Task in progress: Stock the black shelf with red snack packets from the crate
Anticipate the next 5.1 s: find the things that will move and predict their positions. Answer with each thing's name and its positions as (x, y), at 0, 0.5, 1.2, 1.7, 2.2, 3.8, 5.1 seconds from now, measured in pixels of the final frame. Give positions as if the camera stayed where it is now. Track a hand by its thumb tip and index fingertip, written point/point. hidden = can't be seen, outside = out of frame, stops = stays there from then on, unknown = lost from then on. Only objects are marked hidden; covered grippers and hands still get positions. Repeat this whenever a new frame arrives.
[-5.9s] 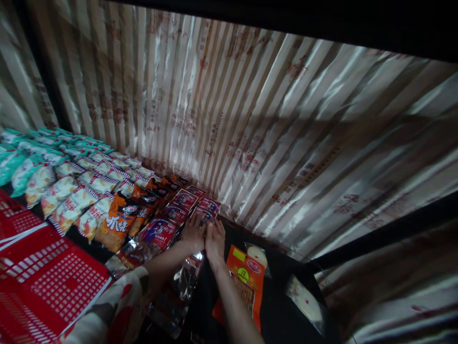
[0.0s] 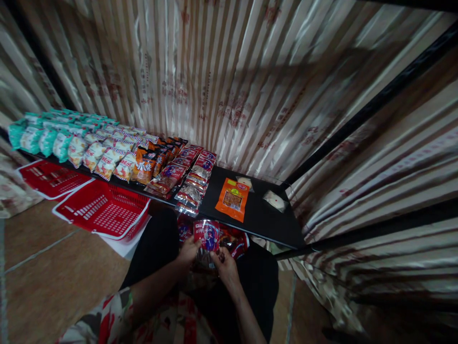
red and silver snack packet: (206, 245) (209, 240) (210, 232) (204, 213) (201, 192) (199, 176) (199, 179)
left hand: (205, 238)/(204, 239) (208, 238)/(206, 237) (208, 232)/(207, 233) (201, 213)/(201, 212) (196, 195)/(195, 184) (204, 172)/(208, 172) (204, 176)/(205, 172)
right hand: (212, 252)/(215, 256) (214, 248)/(215, 249) (218, 235)/(218, 231) (210, 218)/(222, 209) (207, 193)/(211, 188) (203, 180)/(205, 176) (202, 188)/(204, 182)

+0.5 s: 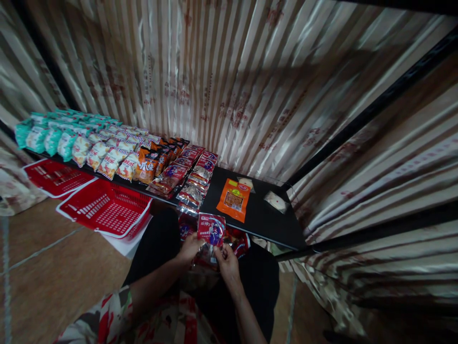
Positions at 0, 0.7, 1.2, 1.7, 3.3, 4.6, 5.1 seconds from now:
red and silver snack packet: (210, 240) (211, 232) (205, 213) (203, 192) (201, 176) stops
left hand: (209, 238)/(207, 237) (210, 232)/(208, 233) (203, 213)/(202, 211) (198, 195)/(196, 184) (205, 173)/(210, 173) (206, 177)/(207, 172) (206, 176)/(205, 172)
right hand: (215, 248)/(216, 249) (219, 235)/(219, 231) (211, 218)/(224, 210) (209, 193)/(213, 188) (204, 180)/(206, 176) (204, 188)/(206, 183) (204, 187)/(206, 182)

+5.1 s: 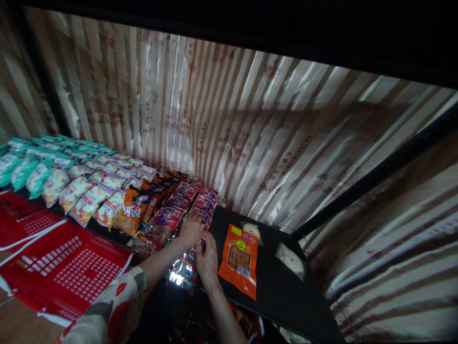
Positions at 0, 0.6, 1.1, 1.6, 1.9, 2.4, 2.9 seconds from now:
red and silver snack packet: (197, 228) (196, 229) (196, 228) (197, 228) (190, 237) stops
left hand: (203, 224)/(203, 218) (202, 224)/(201, 216) (201, 224)/(200, 216) (203, 224)/(202, 217) (209, 241)/(214, 234) (222, 328)/(233, 312) outside/(211, 323)
right hand: (201, 243)/(203, 233) (199, 243)/(201, 232) (196, 243)/(200, 232) (197, 244)/(202, 232) (203, 256)/(209, 242) (220, 324)/(217, 306) (218, 335)/(216, 314)

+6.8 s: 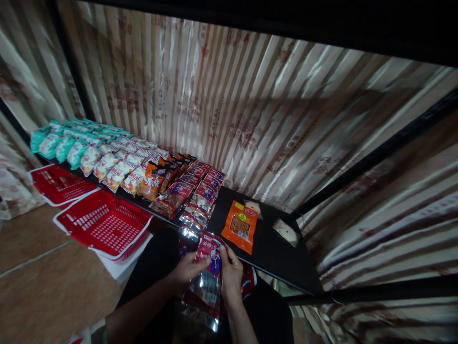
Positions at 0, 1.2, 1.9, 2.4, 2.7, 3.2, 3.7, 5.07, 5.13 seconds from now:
red and silver snack packet: (205, 279) (195, 260) (206, 234) (206, 222) (204, 217) (214, 223) (211, 222) (209, 214) (208, 213)
left hand: (211, 259)/(214, 260) (203, 238)/(203, 241) (201, 240)/(203, 234) (199, 230)/(196, 221) (198, 226)/(193, 216) (206, 235)/(206, 226) (203, 235)/(204, 225) (201, 225)/(199, 214) (200, 224)/(198, 213)
right hand: (221, 246)/(222, 241) (211, 241)/(212, 236) (219, 223)/(218, 217) (218, 211)/(220, 204) (216, 208)/(218, 201) (226, 214)/(225, 210) (223, 215)/(222, 211) (222, 209)/(221, 203) (221, 208)/(220, 202)

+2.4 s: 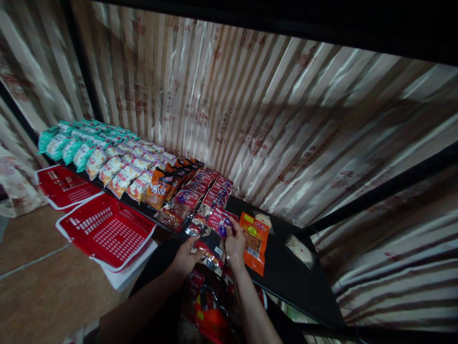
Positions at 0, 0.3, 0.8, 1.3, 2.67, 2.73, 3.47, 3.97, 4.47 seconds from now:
red and silver snack packet: (214, 239) (212, 232) (223, 240) (220, 238) (217, 228) (216, 228) (205, 223) stops
left hand: (208, 249)/(203, 237) (206, 245)/(200, 231) (216, 256)/(215, 244) (212, 255)/(213, 242) (210, 242)/(207, 228) (209, 241)/(206, 227) (203, 230)/(198, 219) (195, 238)/(191, 223) (211, 220)/(217, 216)
right hand: (228, 226)/(229, 217) (225, 223)/(227, 214) (236, 231)/(235, 225) (233, 230)/(231, 225) (232, 223)/(230, 216) (231, 222)/(229, 215) (220, 213)/(218, 206) stops

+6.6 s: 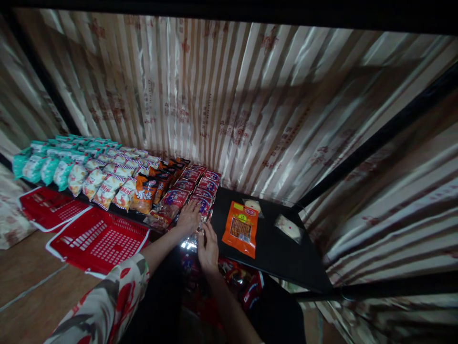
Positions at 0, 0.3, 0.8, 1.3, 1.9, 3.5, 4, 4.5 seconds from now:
right hand: (202, 233)/(202, 224) (203, 236)/(203, 226) (201, 235)/(201, 225) (202, 234)/(202, 225) (204, 233)/(203, 224) (215, 262)/(213, 251) (229, 284)/(226, 271) (224, 281)/(220, 269)

